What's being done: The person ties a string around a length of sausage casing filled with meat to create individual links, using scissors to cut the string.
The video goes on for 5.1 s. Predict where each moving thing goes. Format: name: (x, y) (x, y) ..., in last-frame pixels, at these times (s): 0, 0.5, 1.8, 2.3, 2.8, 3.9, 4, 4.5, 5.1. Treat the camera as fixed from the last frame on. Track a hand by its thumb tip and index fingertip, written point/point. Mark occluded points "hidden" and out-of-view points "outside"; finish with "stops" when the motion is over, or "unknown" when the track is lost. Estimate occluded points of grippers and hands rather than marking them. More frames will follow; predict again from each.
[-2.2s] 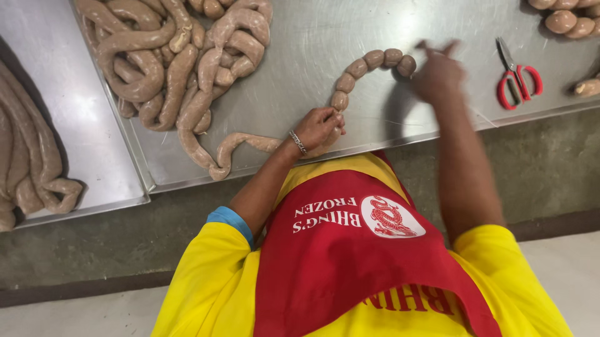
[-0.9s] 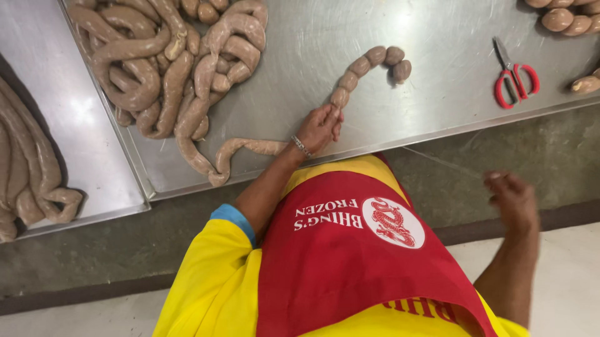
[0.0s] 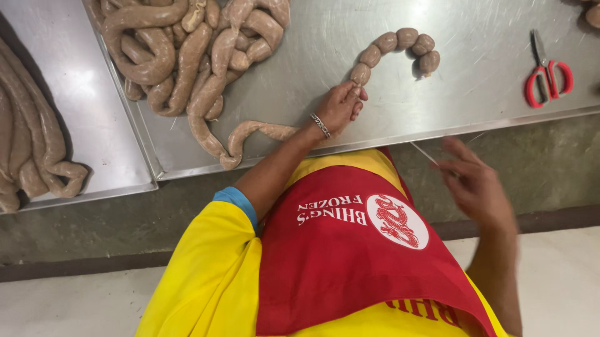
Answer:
sausage strand with tied links: (360, 74) (347, 66) (339, 58) (384, 48) (369, 46) (348, 68) (344, 64) (345, 74) (346, 60)
thin white string: (425, 154) (460, 174) (406, 104) (470, 98) (481, 134) (465, 93) (441, 103) (421, 155) (427, 159)
left hand: (360, 87)/(365, 100) (343, 79)/(345, 90) (324, 133)/(297, 105) (359, 83)/(355, 87) (347, 64)/(344, 86) (329, 83)/(331, 93) (326, 83)/(329, 87) (323, 86)/(325, 100) (306, 90)/(321, 79)
right hand: (449, 182)/(440, 168) (475, 197)/(464, 195) (420, 113)/(449, 90) (421, 45)/(430, 22) (455, 150)/(443, 144) (368, 59)/(373, 27) (331, 95)/(311, 61) (475, 179)/(471, 180) (490, 162)/(484, 164)

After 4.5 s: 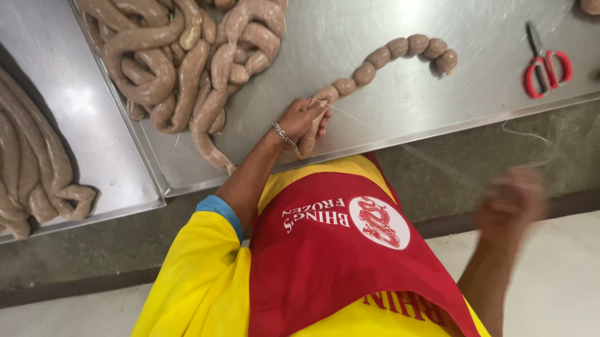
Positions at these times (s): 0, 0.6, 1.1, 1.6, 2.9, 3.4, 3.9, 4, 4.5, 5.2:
sausage strand with tied links: (344, 86) (345, 75) (341, 78) (336, 71) (356, 66) (352, 58) (347, 54) (347, 52) (341, 53) (360, 35)
thin white string: (427, 159) (432, 160) (437, 114) (435, 165) (425, 119) (410, 165) (413, 146) (414, 145) (437, 138) (473, 100)
left hand: (324, 100)/(327, 113) (308, 107)/(321, 95) (311, 98)/(314, 113) (302, 98)/(305, 111) (318, 100)/(318, 121) (300, 100)/(304, 112) (308, 132)/(293, 95) (296, 141)/(277, 106) (291, 145)/(274, 150) (296, 93)/(310, 99)
right hand: (482, 179)/(478, 181) (496, 160)/(490, 162) (329, 129)/(303, 105) (432, 193)/(426, 195) (408, 151)/(400, 147) (440, 197)/(437, 199) (466, 159)/(460, 159) (463, 154)/(459, 154) (492, 131)/(490, 126) (444, 30)/outside

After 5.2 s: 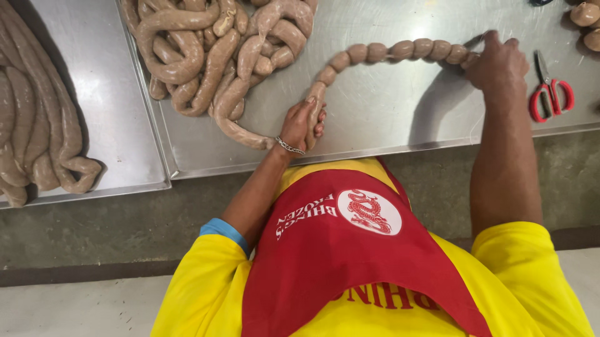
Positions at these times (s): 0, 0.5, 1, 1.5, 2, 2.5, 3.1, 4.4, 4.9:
sausage strand with tied links: (377, 52) (388, 59) (392, 69) (386, 60) (393, 68) (391, 64) (388, 63) (377, 62) (382, 64)
thin white string: (473, 126) (362, 122) (394, 182) (397, 159) (447, 135) (472, 165) (414, 175) (389, 161) (426, 154)
left hand: (311, 98)/(322, 106) (325, 98)/(325, 118) (319, 99)/(324, 112) (323, 122)/(319, 99) (308, 107)/(316, 117) (313, 109)/(315, 126) (302, 113)/(300, 120) (300, 100)/(300, 106) (304, 108)/(310, 119)
right hand: (451, 60)/(473, 33) (370, 138)/(366, 128) (434, 221)/(429, 223) (482, 177)/(473, 175) (336, 115)/(324, 97) (460, 183)/(453, 178) (463, 205)/(460, 204) (454, 194)/(446, 191) (521, 180)/(510, 177)

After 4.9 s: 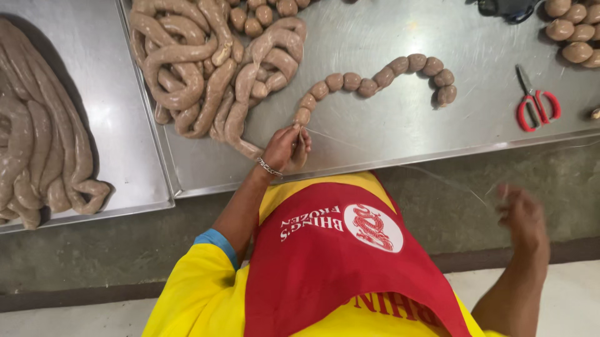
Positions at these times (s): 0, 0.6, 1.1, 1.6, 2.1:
thin white string: (417, 169) (401, 157) (444, 177) (410, 196) (354, 151)
right hand: (508, 192)/(498, 189) (332, 135)/(324, 89) (452, 197)/(444, 192) (467, 224)/(471, 236) (527, 127)/(543, 118)

